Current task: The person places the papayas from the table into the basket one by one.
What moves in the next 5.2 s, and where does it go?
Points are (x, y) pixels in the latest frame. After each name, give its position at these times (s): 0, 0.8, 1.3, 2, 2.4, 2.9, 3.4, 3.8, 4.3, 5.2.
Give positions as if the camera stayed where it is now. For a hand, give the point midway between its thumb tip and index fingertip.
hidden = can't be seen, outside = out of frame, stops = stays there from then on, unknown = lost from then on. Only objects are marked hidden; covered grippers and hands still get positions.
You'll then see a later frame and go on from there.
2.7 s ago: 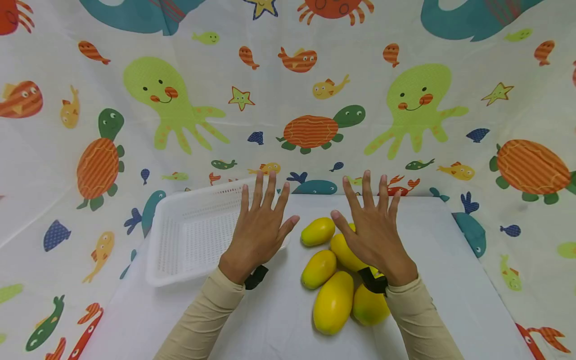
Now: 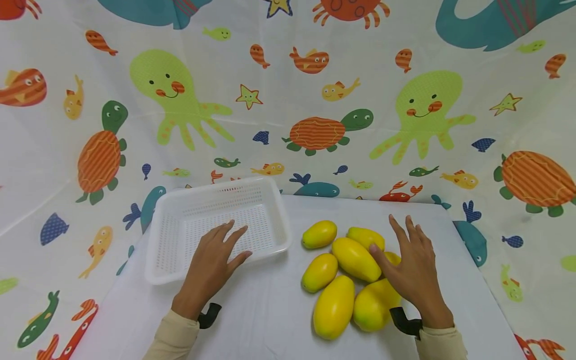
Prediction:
white plastic basket: (217, 231) (217, 231) (217, 231) (218, 233) (219, 237) (219, 241) (218, 245) (220, 250) (224, 253) (234, 255)
left hand: (241, 243) (239, 256) (239, 259) (240, 263) (242, 267) (242, 271) (244, 277) (247, 283) (249, 289) (254, 300)
right hand: (377, 232) (395, 254) (401, 266) (390, 281) (388, 287) (377, 293) (367, 292) stops

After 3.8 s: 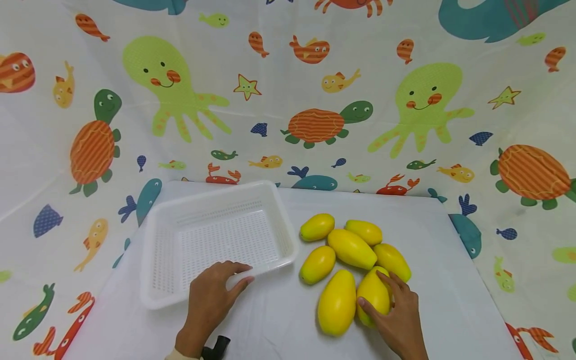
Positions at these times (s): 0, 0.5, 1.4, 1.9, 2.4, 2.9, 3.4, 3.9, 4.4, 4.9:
white plastic basket: (218, 243) (223, 246) (233, 248) (238, 251) (242, 253) stops
large yellow papaya: (373, 297) (374, 298) (375, 299) (376, 301) (379, 303) (377, 303) (376, 304) (377, 303) (378, 304) (384, 307)
left hand: (245, 276) (247, 282) (252, 293) (256, 298) (260, 304) (258, 297) (228, 261) (197, 240) (175, 237) (178, 242)
right hand: (363, 286) (363, 286) (363, 288) (363, 289) (365, 295) (361, 297) (360, 297) (360, 297) (361, 298) (368, 301)

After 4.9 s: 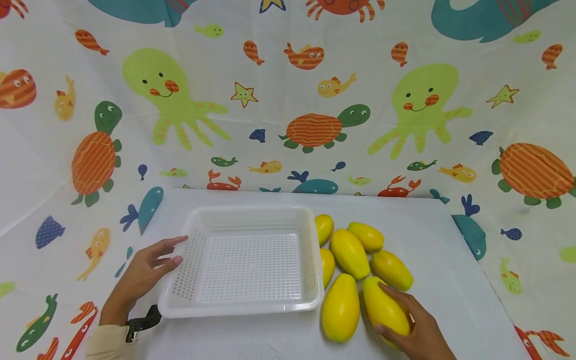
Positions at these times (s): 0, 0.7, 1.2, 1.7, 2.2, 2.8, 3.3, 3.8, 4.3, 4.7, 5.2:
large yellow papaya: (386, 311) (375, 284) (341, 254) (310, 233) (281, 219) (255, 222) (244, 222) (235, 228) (226, 235) (225, 238) (226, 243)
right hand: (371, 305) (362, 279) (331, 254) (300, 235) (271, 223) (245, 225) (233, 225) (225, 229) (216, 236) (213, 240) (214, 246)

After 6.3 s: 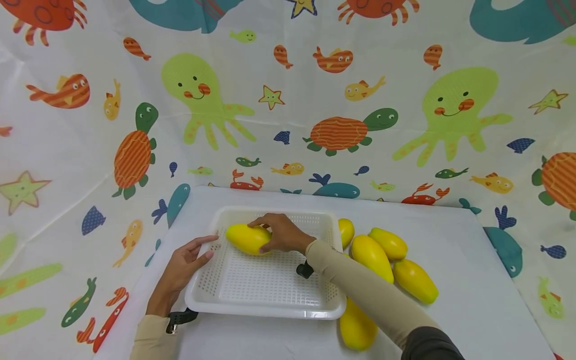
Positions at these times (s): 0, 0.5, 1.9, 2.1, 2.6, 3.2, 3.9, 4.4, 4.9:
small yellow papaya: (388, 244) (388, 244) (388, 244) (388, 244) (388, 244) (388, 244) (389, 238) (389, 229) (374, 216)
right hand: (247, 239) (250, 238) (338, 199) (349, 203) (368, 214) (375, 231) (380, 234) (381, 225) (367, 214)

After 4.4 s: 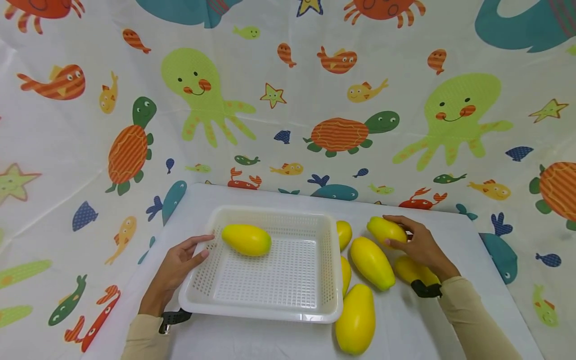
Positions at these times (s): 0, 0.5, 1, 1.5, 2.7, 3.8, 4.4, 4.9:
small yellow papaya: (387, 232) (373, 219) (357, 213) (332, 209) (282, 219) (286, 235) (289, 240) (288, 243)
right hand: (379, 228) (366, 217) (351, 211) (324, 208) (273, 220) (278, 237) (280, 242) (279, 243)

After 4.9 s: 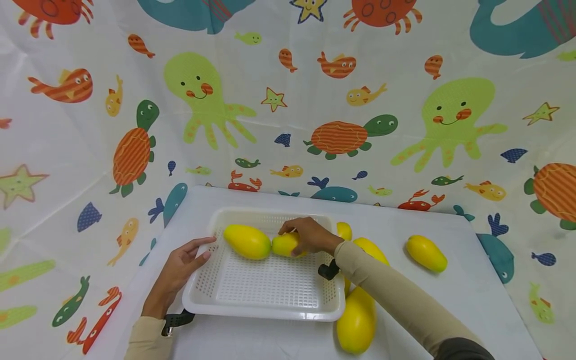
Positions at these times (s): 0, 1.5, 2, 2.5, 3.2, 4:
right hand: (280, 246) (372, 222) (401, 226) (423, 231) (426, 242) (410, 247)

